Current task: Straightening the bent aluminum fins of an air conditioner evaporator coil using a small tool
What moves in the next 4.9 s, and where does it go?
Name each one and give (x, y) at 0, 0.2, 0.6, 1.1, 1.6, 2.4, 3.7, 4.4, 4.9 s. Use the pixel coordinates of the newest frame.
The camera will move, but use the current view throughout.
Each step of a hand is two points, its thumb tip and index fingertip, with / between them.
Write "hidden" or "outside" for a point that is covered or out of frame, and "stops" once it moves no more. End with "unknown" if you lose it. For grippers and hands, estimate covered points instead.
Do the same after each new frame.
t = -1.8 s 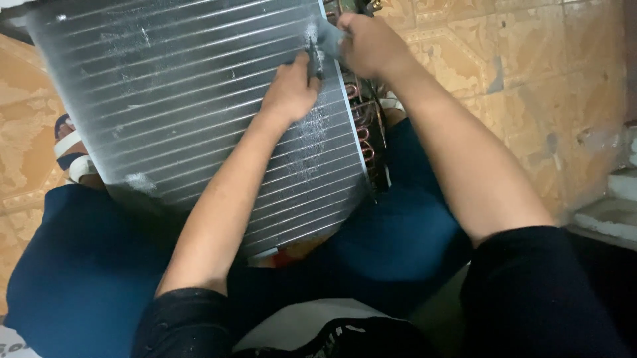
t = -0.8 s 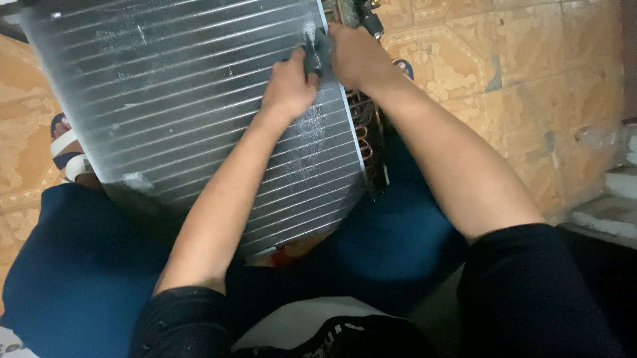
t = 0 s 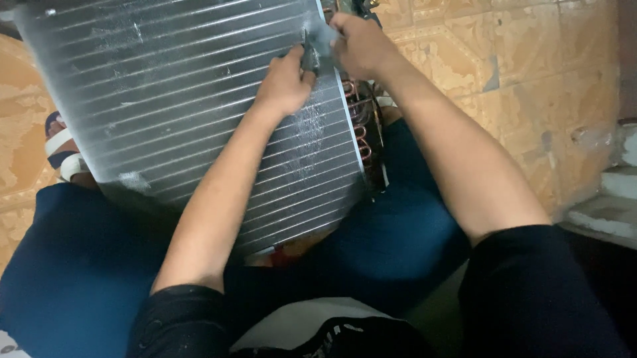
small flat gray fin tool: (326, 37) (329, 32) (326, 43) (324, 42) (322, 42) (328, 39) (331, 51) stops
left hand: (304, 77)/(305, 58) (304, 79)/(305, 62) (305, 78)/(300, 54) (306, 78)/(303, 56) (306, 78)/(303, 54) (302, 75)/(304, 58) (304, 85)/(306, 75) (308, 86)/(302, 65) (306, 85)/(309, 78)
right hand: (339, 42)/(333, 38) (331, 42)/(340, 36) (339, 48)/(331, 38) (337, 49)/(331, 39) (335, 53)/(326, 34) (342, 47)/(336, 40) (344, 56)/(350, 53) stops

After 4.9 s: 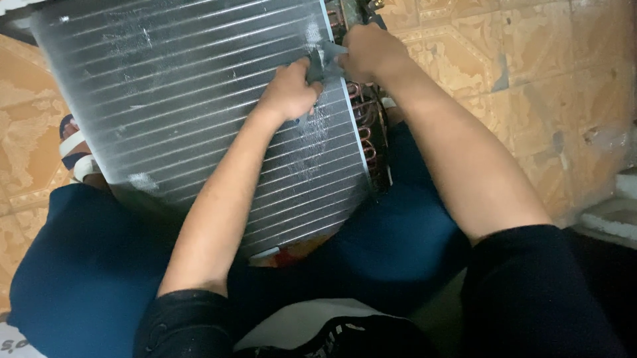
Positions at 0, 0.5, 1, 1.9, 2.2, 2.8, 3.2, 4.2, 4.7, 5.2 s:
long gray fin comb tool: (315, 76) (314, 75) (325, 81) (330, 84) (329, 83) (326, 82) (323, 82) (320, 82) (320, 82) (317, 76)
left hand: (311, 87)/(314, 80) (313, 84)/(319, 80) (321, 92)/(318, 77) (327, 99)/(319, 83) (326, 98)/(319, 87) (323, 93)/(320, 76) (320, 93)/(312, 69) (315, 88)/(321, 79) (316, 89)/(317, 88) (313, 82)/(322, 72)

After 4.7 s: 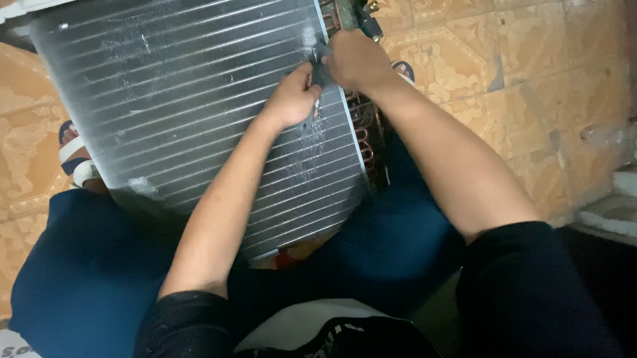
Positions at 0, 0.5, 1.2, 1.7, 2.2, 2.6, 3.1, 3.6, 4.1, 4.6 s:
left hand: (313, 90)/(314, 89) (309, 83)/(318, 73) (314, 84)/(318, 79) (308, 85)/(314, 79) (309, 84)/(315, 77) (311, 83)/(317, 75) (312, 83)/(317, 80) (311, 82)/(318, 76) (310, 80)/(313, 66) (311, 80)/(315, 71)
right hand: (331, 60)/(340, 58) (342, 55)/(349, 53) (335, 58)/(344, 52) (334, 50)/(337, 41) (334, 56)/(340, 52) (335, 54)/(341, 51) (331, 57)/(333, 49) (334, 51)/(339, 46) stops

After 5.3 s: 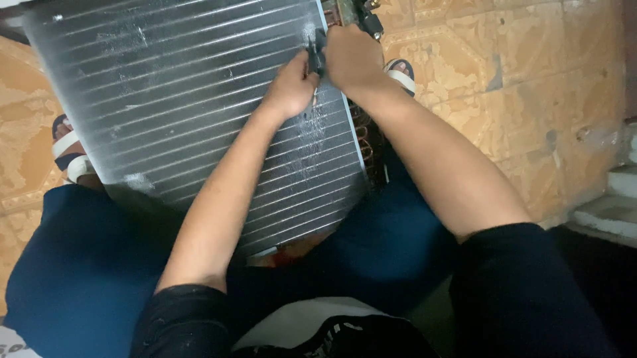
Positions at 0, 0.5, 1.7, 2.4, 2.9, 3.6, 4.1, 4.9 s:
small flat gray fin tool: (321, 43) (323, 43) (328, 38) (317, 36) (325, 38) (322, 41) (325, 43) (334, 46)
left hand: (310, 79)/(315, 65) (310, 77)/(315, 61) (312, 78)/(317, 70) (307, 74)/(311, 57) (305, 74)/(309, 53) (308, 75)/(311, 61) (310, 76)/(311, 63) (305, 80)/(309, 77)
right hand: (329, 51)/(337, 46) (330, 53)/(339, 44) (338, 45)/(341, 40) (325, 45)/(326, 36) (333, 47)/(339, 41) (332, 50)/(341, 46) (331, 51)/(330, 44) (343, 54)/(350, 51)

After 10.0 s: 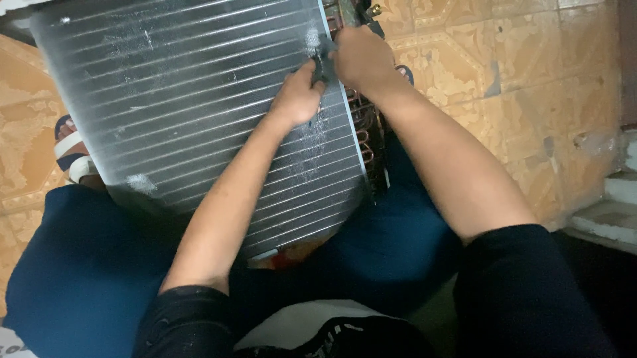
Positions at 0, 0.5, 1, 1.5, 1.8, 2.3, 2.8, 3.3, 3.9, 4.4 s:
long gray fin comb tool: (318, 79) (319, 77) (315, 76) (316, 76) (312, 76) (279, 61) (285, 65) (295, 77) stops
small flat gray fin tool: (328, 48) (327, 49) (332, 45) (327, 49) (335, 31) (336, 52) (332, 46) (320, 48) stops
left hand: (315, 87)/(317, 70) (315, 84)/(323, 78) (311, 81)/(318, 75) (312, 82)/(319, 79) (309, 81)/(313, 76) (278, 64)/(280, 53) (284, 69)/(287, 62) (291, 82)/(290, 83) (293, 83)/(292, 85) (293, 82)/(294, 86)
right hand: (337, 55)/(346, 47) (334, 57)/(337, 51) (340, 54)/(348, 48) (335, 58)/(338, 55) (344, 39)/(352, 37) (343, 54)/(358, 49) (338, 48)/(357, 50) (328, 55)/(337, 50) (326, 53)/(334, 46) (326, 55)/(333, 46)

